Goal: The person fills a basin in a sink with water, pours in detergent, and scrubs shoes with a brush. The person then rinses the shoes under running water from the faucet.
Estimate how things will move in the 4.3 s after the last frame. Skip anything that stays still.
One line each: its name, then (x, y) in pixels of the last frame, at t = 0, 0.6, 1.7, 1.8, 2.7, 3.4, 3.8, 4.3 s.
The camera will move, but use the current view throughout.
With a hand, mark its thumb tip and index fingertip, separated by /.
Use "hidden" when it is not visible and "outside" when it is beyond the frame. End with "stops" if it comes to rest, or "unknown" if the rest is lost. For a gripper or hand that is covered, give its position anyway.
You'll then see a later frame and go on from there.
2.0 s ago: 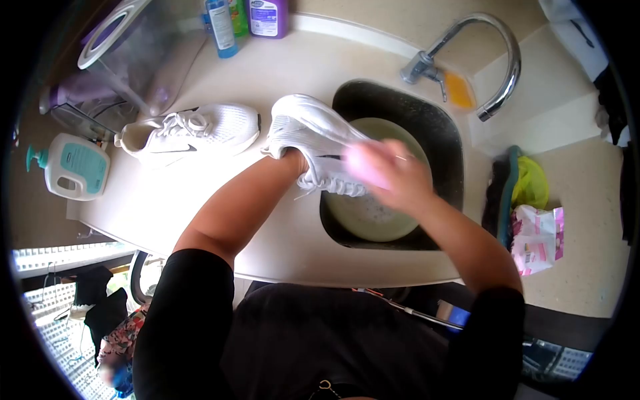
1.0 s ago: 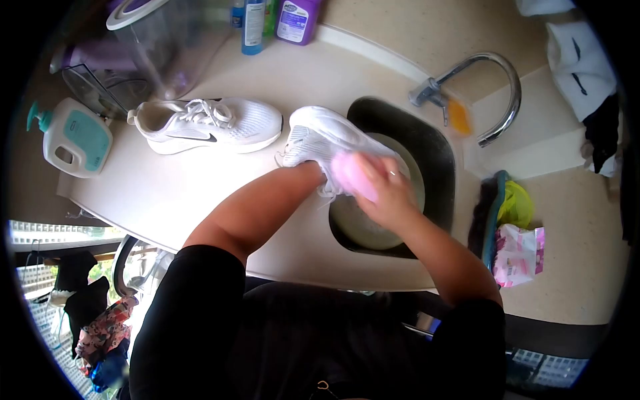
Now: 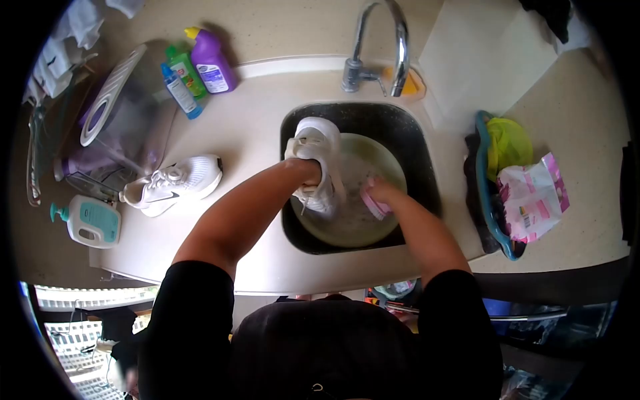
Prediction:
white sneaker with black swoosh: (318, 165) (346, 190) (358, 168) (363, 162) (354, 152) (362, 194) (333, 174) (321, 201)
pink scrubbing brush: (374, 200) (335, 140) (352, 159) (351, 154) (362, 121) (382, 213) (372, 171) (327, 185)
left hand: (320, 185)/(317, 180) (345, 163)/(342, 160) (343, 137)/(370, 141) (344, 143)/(368, 142) (346, 149)/(365, 142) (366, 130)/(369, 135) (296, 170)/(307, 169) (300, 186)/(310, 198)
right hand: (364, 188)/(368, 178) (341, 141)/(346, 115) (355, 170)/(357, 137) (351, 164)/(357, 131) (356, 131)/(374, 103) (381, 199)/(391, 186) (371, 178)/(372, 163) (320, 178)/(321, 159)

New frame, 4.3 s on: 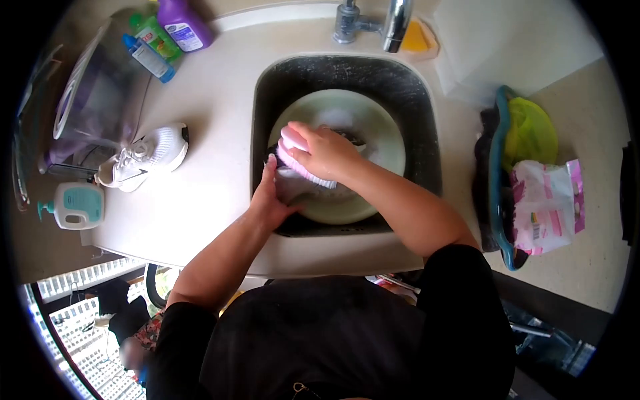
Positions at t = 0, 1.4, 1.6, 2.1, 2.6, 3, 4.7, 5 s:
white sneaker with black swoosh: (300, 172) (306, 159) (302, 170) (297, 144) (213, 64) (207, 65) stops
white sneaker with black swoosh: (145, 157) (145, 157) (145, 157) (145, 157) (145, 157) (150, 156) (325, 155) (325, 156)
pink scrubbing brush: (303, 157) (337, 129) (322, 136) (350, 145) (334, 144) (320, 151) (358, 142) (358, 142)
left hand: (272, 157)/(288, 168) (290, 184)/(282, 177) (296, 189)/(287, 176) (284, 188)/(270, 138) (178, 115)/(196, 86) (133, 158)/(124, 168) (320, 174)/(321, 165) (324, 152)/(324, 151)
right hand: (293, 149)/(297, 125) (331, 119)/(335, 107) (313, 132)/(314, 113) (351, 149)/(349, 135) (343, 154)/(333, 128) (332, 159)/(332, 133) (360, 48)/(360, 57) (357, 109)/(352, 99)

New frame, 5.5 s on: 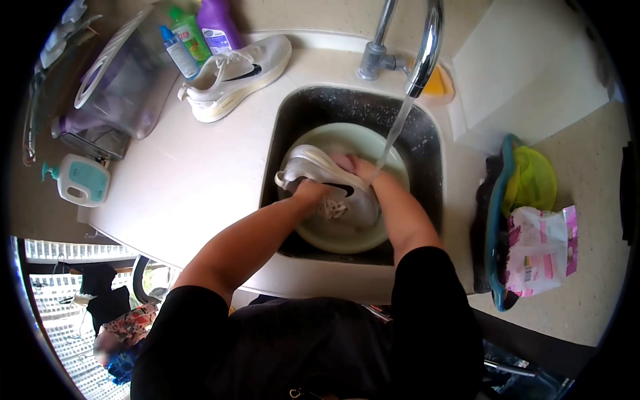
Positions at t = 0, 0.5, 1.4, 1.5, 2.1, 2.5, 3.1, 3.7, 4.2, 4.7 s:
white sneaker with black swoosh: (330, 185) (323, 170) (324, 173) (324, 181) (308, 197) (305, 201) (333, 189) (333, 208) (330, 216) (340, 193)
pink scrubbing brush: (346, 163) (342, 172) (376, 194) (373, 186) (359, 180) (343, 180) (357, 161) (341, 158) (316, 171) (346, 157)
left hand: (331, 189)/(329, 186) (332, 170)/(342, 171) (343, 188)/(340, 184) (345, 193)/(344, 189) (336, 188)/(339, 189) (332, 186)/(337, 189) (348, 207)/(343, 203) (339, 190)/(340, 190) (339, 191)/(342, 186) (330, 184)/(336, 180)
right hand: (343, 167)/(345, 155) (349, 175)/(373, 157) (369, 176)/(372, 175) (364, 175)/(368, 172) (352, 179)/(361, 165) (340, 183)/(347, 161) (400, 81)/(405, 82) (341, 169)/(335, 149) (316, 165)/(324, 154) (347, 169)/(355, 146)

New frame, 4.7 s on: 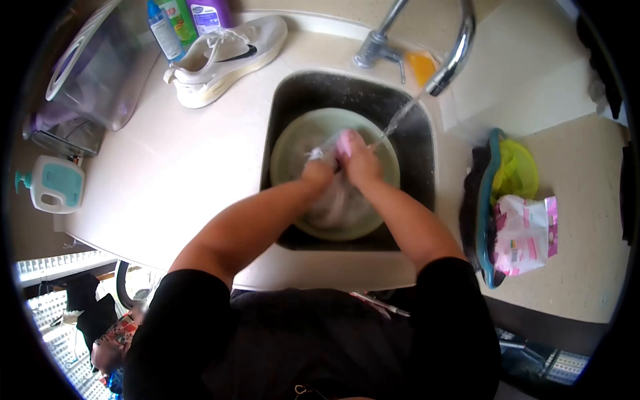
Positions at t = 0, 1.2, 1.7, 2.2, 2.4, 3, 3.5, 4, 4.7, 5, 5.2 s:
white sneaker with black swoosh: (330, 180) (332, 173) (339, 151) (333, 154) (337, 157) (338, 148) (298, 151) (326, 168) (324, 189) (318, 176) (318, 181)
pink scrubbing brush: (346, 146) (358, 161) (358, 186) (389, 146) (395, 142) (388, 159) (336, 165) (368, 171) (329, 147) (316, 193) (364, 143)
left hand: (325, 172)/(329, 168) (329, 217)/(316, 196) (354, 151)/(373, 155) (348, 153)/(367, 154) (340, 156)/(358, 157) (326, 147)/(347, 147) (291, 160)/(305, 151) (318, 153)/(323, 154) (325, 221)/(324, 210) (324, 224)/(321, 216) (306, 211)/(308, 194)
right hand: (343, 157)/(349, 134) (356, 158)/(361, 141) (357, 177)/(377, 138) (356, 163)/(391, 128) (368, 152)/(402, 121) (370, 156)/(411, 136) (337, 147)/(354, 131) (360, 158)/(364, 152) (325, 155)/(329, 131) (318, 205)/(317, 173) (354, 144)/(362, 127)

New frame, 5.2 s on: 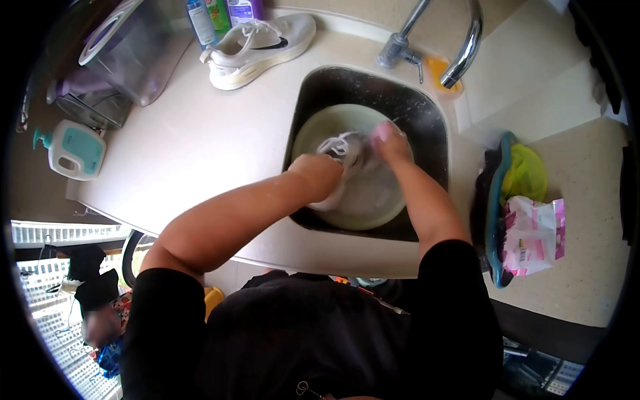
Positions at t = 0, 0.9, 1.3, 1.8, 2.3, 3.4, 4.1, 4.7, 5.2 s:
white sneaker with black swoosh: (338, 165) (369, 167) (369, 168) (357, 164) (367, 164) (368, 163) (376, 149) (393, 173) (393, 173)
pink scrubbing brush: (383, 137) (360, 192) (350, 190) (325, 148) (335, 161) (364, 152) (350, 158) (375, 135) (375, 135)
left hand: (324, 193)/(328, 177) (335, 182)/(334, 165) (338, 186)/(332, 177) (332, 190)/(337, 185) (317, 195)/(324, 189) (320, 207)/(335, 194) (321, 211)/(329, 203) (358, 139)/(368, 143) (385, 125)/(390, 127)
right hand: (372, 139)/(381, 124) (348, 184)/(351, 150) (340, 171)/(348, 147) (327, 152)/(336, 133) (333, 167)/(336, 145) (351, 165)/(346, 145) (343, 168)/(345, 149) (396, 95)/(394, 92) (387, 135)/(390, 122)

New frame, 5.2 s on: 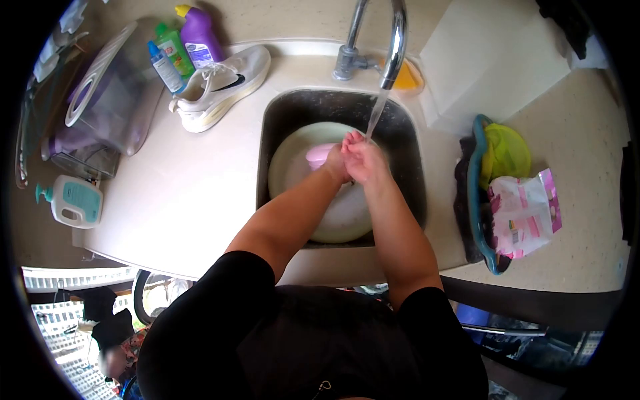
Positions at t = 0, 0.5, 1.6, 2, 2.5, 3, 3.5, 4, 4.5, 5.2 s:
pink scrubbing brush: (322, 155) (322, 155) (323, 154) (340, 161) (353, 150) (359, 146) (348, 157) (362, 139) (360, 153) (383, 148)
left hand: (350, 137)/(353, 138) (370, 139)/(373, 143) (320, 148)/(323, 150) (331, 144)/(332, 148) (350, 134)/(355, 143) (359, 126)/(361, 127) (353, 130)/(347, 118) (350, 123)/(365, 132) (367, 118)/(383, 133) (371, 119)/(382, 121)
right hand: (350, 147)/(351, 134) (314, 182)/(305, 173) (322, 163)/(323, 151) (347, 155)/(355, 150) (351, 128)/(350, 122) (355, 115)/(351, 111) (363, 136)/(352, 131) (369, 124)/(374, 119) (363, 137)/(372, 132) (389, 133)/(382, 121)

